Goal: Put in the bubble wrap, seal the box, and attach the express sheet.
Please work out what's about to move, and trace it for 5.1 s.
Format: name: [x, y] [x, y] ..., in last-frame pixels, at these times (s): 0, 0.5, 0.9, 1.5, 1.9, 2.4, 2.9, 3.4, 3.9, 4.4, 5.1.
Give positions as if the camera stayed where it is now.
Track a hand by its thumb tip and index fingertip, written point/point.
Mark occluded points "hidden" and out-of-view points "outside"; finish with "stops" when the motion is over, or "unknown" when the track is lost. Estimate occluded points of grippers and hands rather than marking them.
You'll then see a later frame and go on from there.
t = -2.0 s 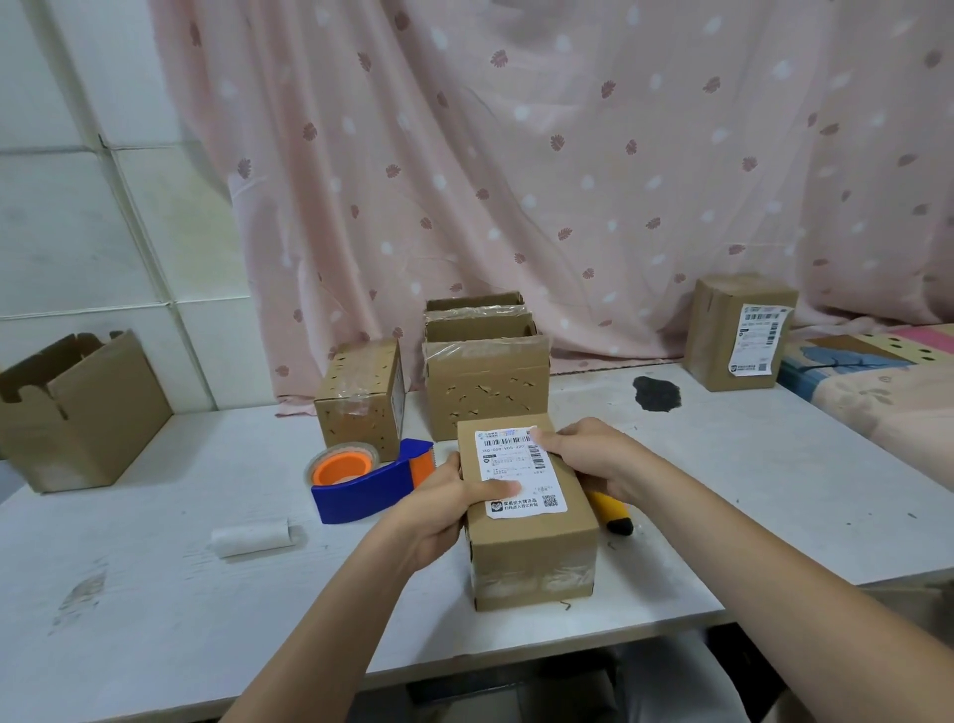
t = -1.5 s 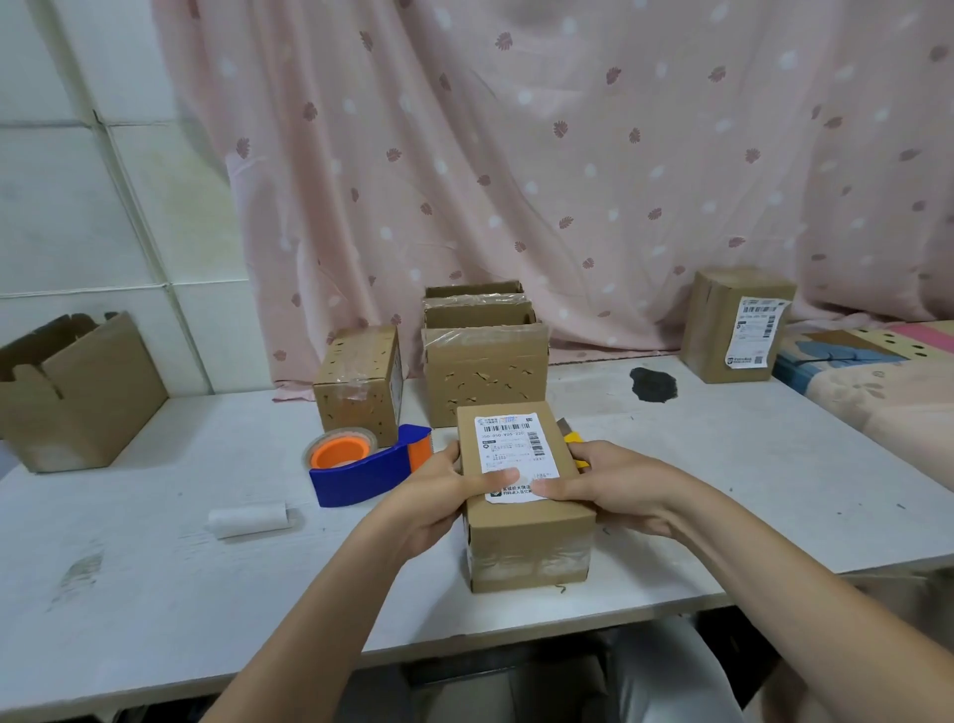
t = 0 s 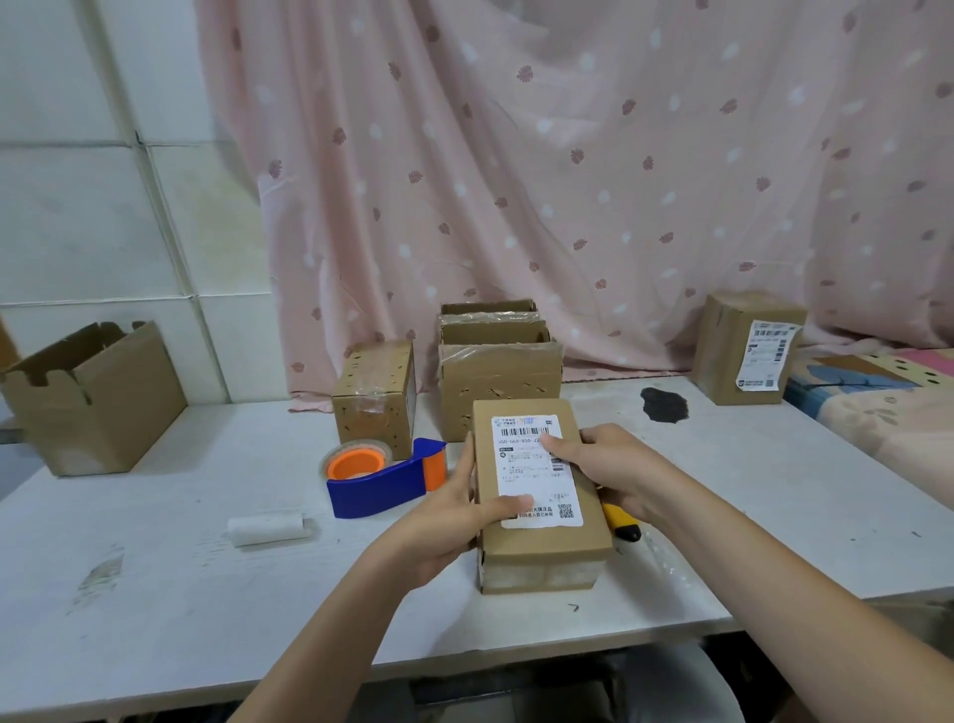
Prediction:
sealed cardboard box with label: [538, 492] [538, 470] [508, 512] [503, 521] [523, 503] [669, 395] [705, 348] [690, 346] [670, 349] [671, 349] [697, 353]
sealed cardboard box with label: [748, 347] [748, 347] [748, 347] [748, 347] [748, 347] [748, 347] [748, 347] [748, 347] [738, 356] [737, 356] [759, 369]
left hand: [527, 503]/[488, 427] [531, 506]/[483, 392] [500, 532]/[529, 426] [484, 532]/[475, 463] [495, 510]/[484, 450] [631, 413]/[614, 365] [674, 374]/[664, 342] [685, 374]/[651, 334] [668, 369]/[638, 355] [669, 370]/[641, 355] [695, 377]/[656, 363]
right hand: [537, 438]/[542, 452] [543, 427]/[565, 368] [546, 498]/[522, 403] [544, 525]/[543, 456] [566, 501]/[561, 440] [704, 394]/[697, 348] [729, 355]/[728, 318] [695, 342]/[683, 293] [745, 326]/[723, 279] [715, 327]/[727, 296] [789, 351]/[744, 300]

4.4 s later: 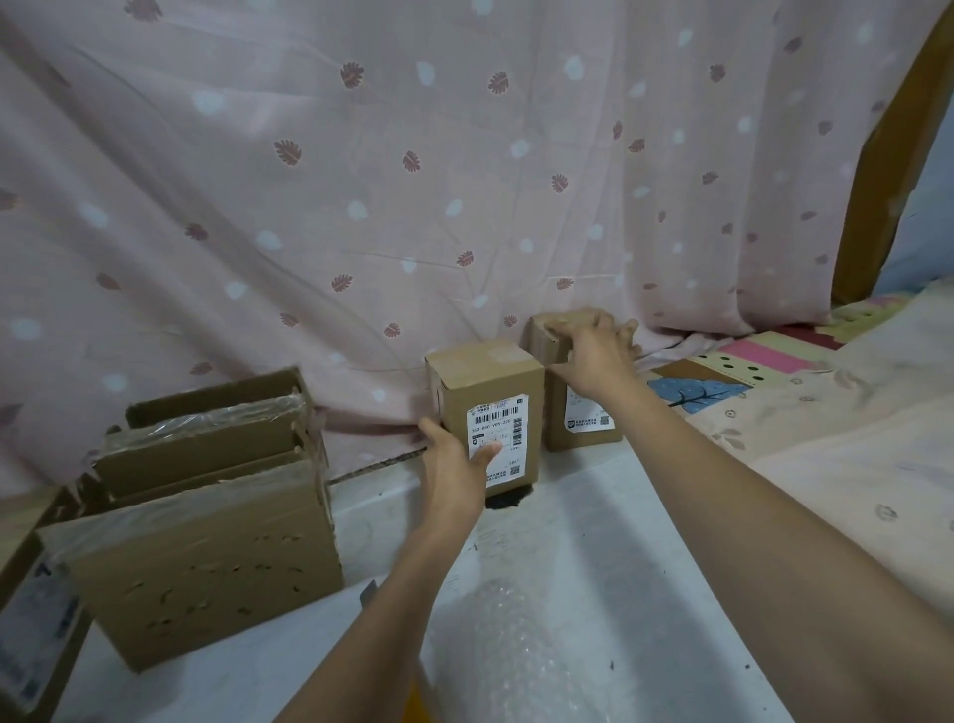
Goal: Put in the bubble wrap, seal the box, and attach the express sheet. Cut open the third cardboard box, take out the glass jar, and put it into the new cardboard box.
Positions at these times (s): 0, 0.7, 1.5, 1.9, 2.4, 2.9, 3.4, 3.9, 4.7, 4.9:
sealed cardboard box with label: [486, 420] [519, 423] [514, 429] [495, 461] stops
sealed cardboard box with label: [578, 385] [601, 406] [606, 421] [608, 407] stops
punctured cardboard box with label: [30, 611] [30, 611] [30, 611] [30, 611] [30, 611] outside outside outside outside outside
yellow utility knife: [414, 701] [414, 701] [414, 701] [414, 701] [414, 701] [380, 712] outside [282, 696] outside [386, 627]
left hand: [494, 441]/[455, 428] [526, 448]/[476, 436] [482, 450]/[469, 431] [153, 402]/[187, 387] outside outside outside outside outside outside
right hand: [543, 365]/[551, 323] [627, 390]/[567, 331] [604, 378]/[571, 330] [387, 358]/[371, 305] [267, 663]/[282, 640] [386, 709]/[369, 665] [333, 698]/[332, 707] [242, 633]/[227, 663] [409, 683]/[405, 630] [350, 638]/[344, 580]

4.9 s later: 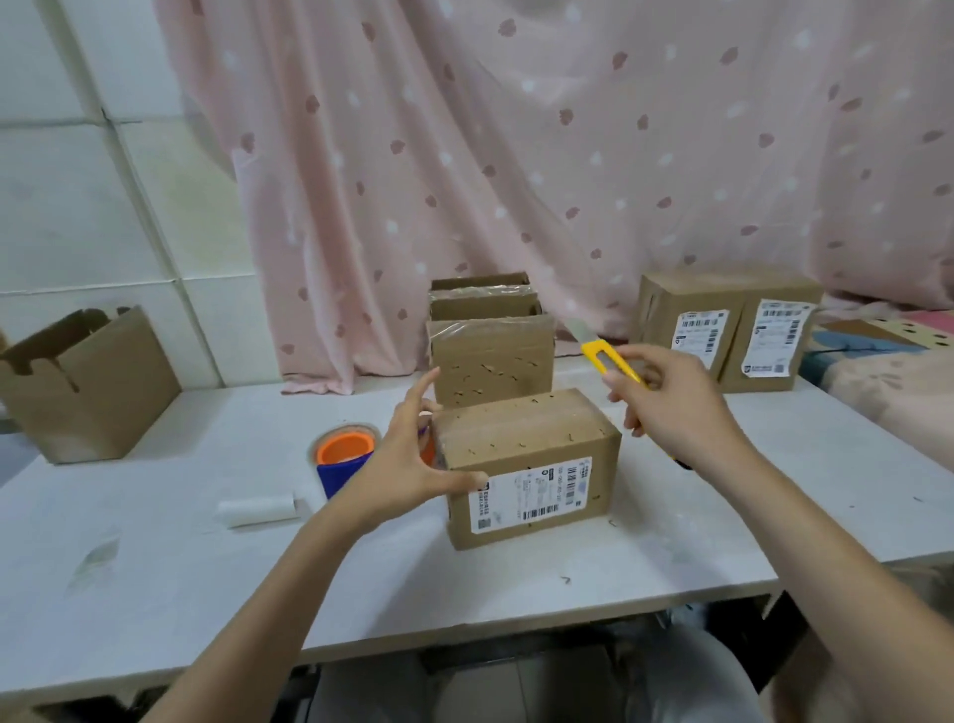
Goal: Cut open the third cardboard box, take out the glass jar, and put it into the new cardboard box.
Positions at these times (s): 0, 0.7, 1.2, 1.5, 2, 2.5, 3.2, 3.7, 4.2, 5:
punctured cardboard box with label: [526, 467] [526, 466] [526, 465] [528, 466] [529, 465] [521, 462] [539, 471] [548, 467] [539, 467] [534, 461]
yellow utility knife: [626, 376] [512, 398] [507, 400] [519, 400] [566, 397] [595, 400] [588, 425] [608, 408] [601, 406] [620, 427]
left hand: [488, 484]/[450, 367] [486, 478]/[447, 408] [479, 478]/[448, 402] [482, 476]/[446, 405] [478, 472]/[455, 400] [458, 442]/[484, 401] [459, 418]/[506, 390] [537, 432]/[492, 379] [516, 434]/[493, 378] [546, 485]/[510, 386]
right hand: [610, 373]/[605, 352] [509, 390]/[480, 377] [509, 396]/[482, 383] [521, 395]/[492, 382] [569, 390]/[538, 387] [556, 386]/[551, 380] [557, 403]/[564, 416] [572, 397]/[549, 386] [569, 398]/[549, 394] [575, 424]/[570, 429]

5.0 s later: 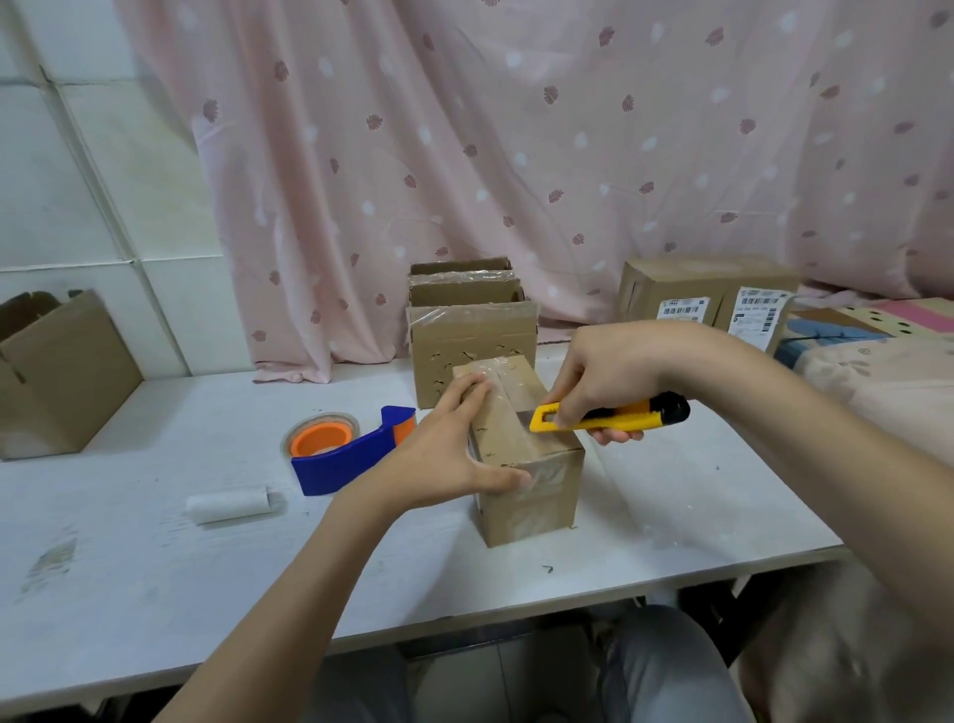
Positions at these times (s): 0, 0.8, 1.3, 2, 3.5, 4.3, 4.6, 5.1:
punctured cardboard box with label: [517, 450] [517, 450] [518, 450] [500, 449] stops
yellow utility knife: [605, 416] [624, 442] [632, 426] [593, 430] [570, 486] stops
left hand: [530, 475]/[492, 374] [529, 480]/[493, 375] [530, 474]/[493, 372] [495, 474]/[494, 384] [507, 394]/[476, 388] [483, 380]/[462, 397] [484, 388]/[464, 395] [483, 383]/[495, 381]
right hand: [559, 413]/[554, 418] [571, 438]/[582, 449] [579, 423]/[579, 432] [576, 397]/[600, 407] [537, 411]/[518, 408] [499, 416]/[510, 414] [509, 408]/[532, 394] [492, 398]/[481, 403]

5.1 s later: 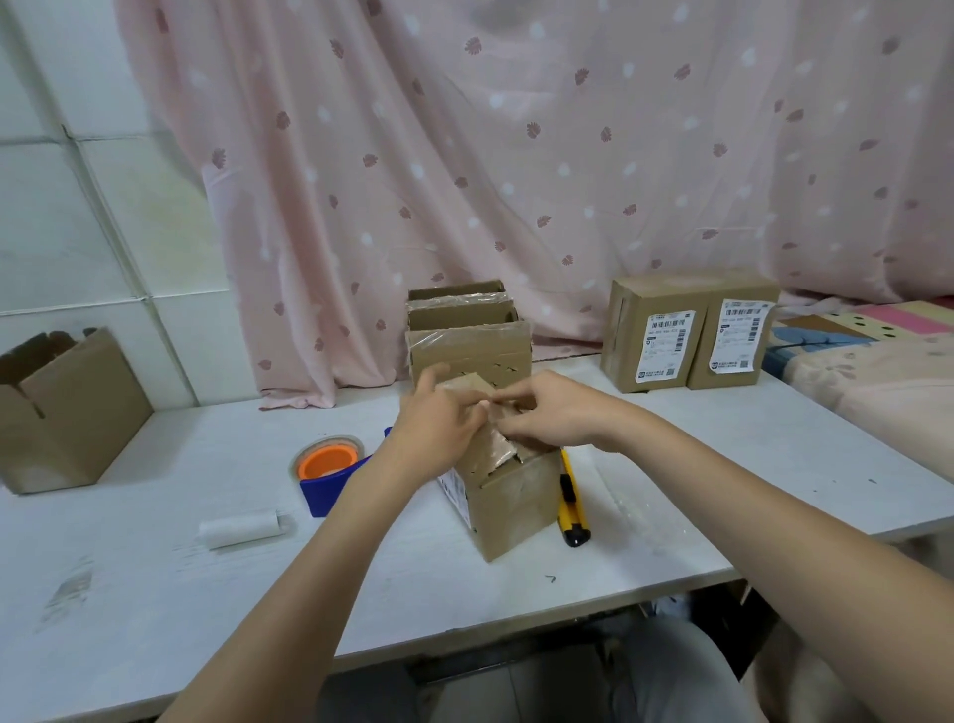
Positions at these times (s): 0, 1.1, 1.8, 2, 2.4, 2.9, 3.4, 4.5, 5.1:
punctured cardboard box with label: [498, 468] [486, 456] [483, 448] [482, 449] [483, 449] [484, 450] [483, 448] [480, 471] [476, 469]
yellow utility knife: [569, 499] [597, 429] [612, 473] [607, 477] [597, 478] [588, 467] [620, 450] [564, 501] [579, 508]
left hand: [481, 401]/[492, 398] [505, 470]/[490, 406] [503, 480]/[483, 397] [503, 481]/[482, 396] [502, 480]/[480, 397] [503, 480]/[483, 399] [499, 482]/[485, 406] [478, 432]/[473, 421] [477, 427]/[441, 388]
right hand: [490, 414]/[480, 419] [583, 427]/[589, 436] [595, 480]/[584, 446] [591, 480]/[582, 445] [578, 478]/[566, 452] [566, 460]/[563, 446] [603, 447]/[602, 445] [561, 474]/[574, 478] [513, 414]/[526, 434]

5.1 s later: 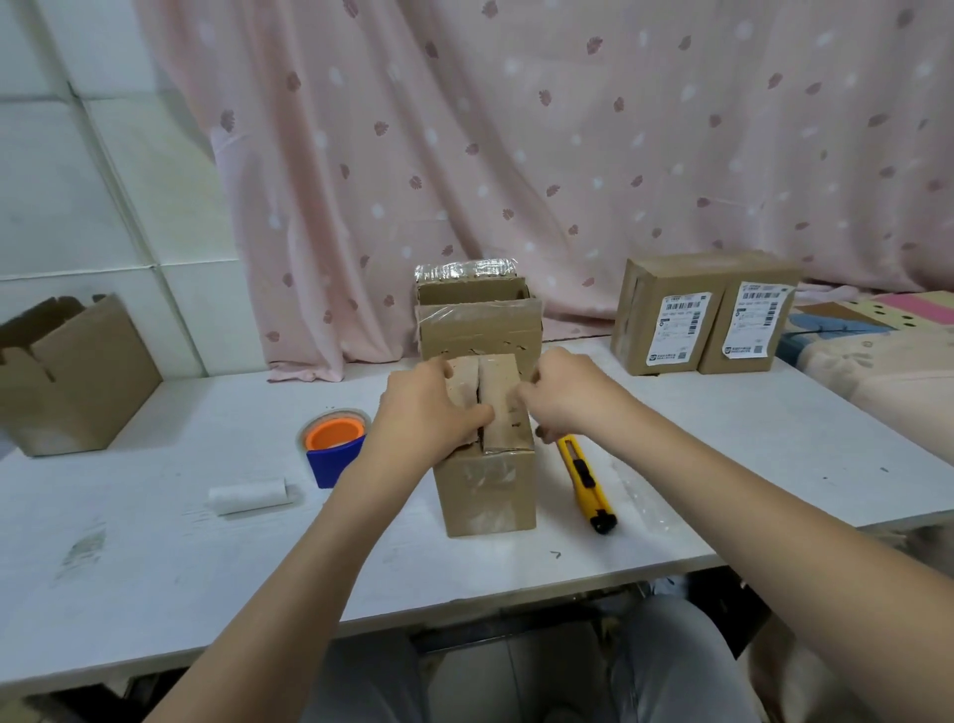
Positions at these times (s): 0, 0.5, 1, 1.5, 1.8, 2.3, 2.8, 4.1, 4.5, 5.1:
punctured cardboard box with label: [484, 444] [480, 447] [483, 446] [501, 448] [504, 446] [509, 435] [505, 432] [500, 420] stops
yellow utility knife: [584, 480] [584, 480] [584, 480] [584, 480] [584, 480] [584, 480] [584, 480] [669, 453] [675, 465] [643, 445]
left hand: [487, 402]/[450, 362] [475, 395]/[453, 362] [484, 400]/[477, 384] [464, 398]/[496, 392] [463, 388]/[498, 385] [459, 388]/[502, 362] [515, 484]/[530, 386] [530, 450]/[525, 372] stops
right hand: [524, 391]/[537, 411] [487, 403]/[509, 412] [505, 394]/[521, 411] [562, 454]/[516, 349] [561, 441]/[516, 366] [497, 434]/[548, 395] [594, 391]/[584, 398] [631, 424]/[615, 452] [626, 443]/[613, 470] [597, 429]/[588, 457]

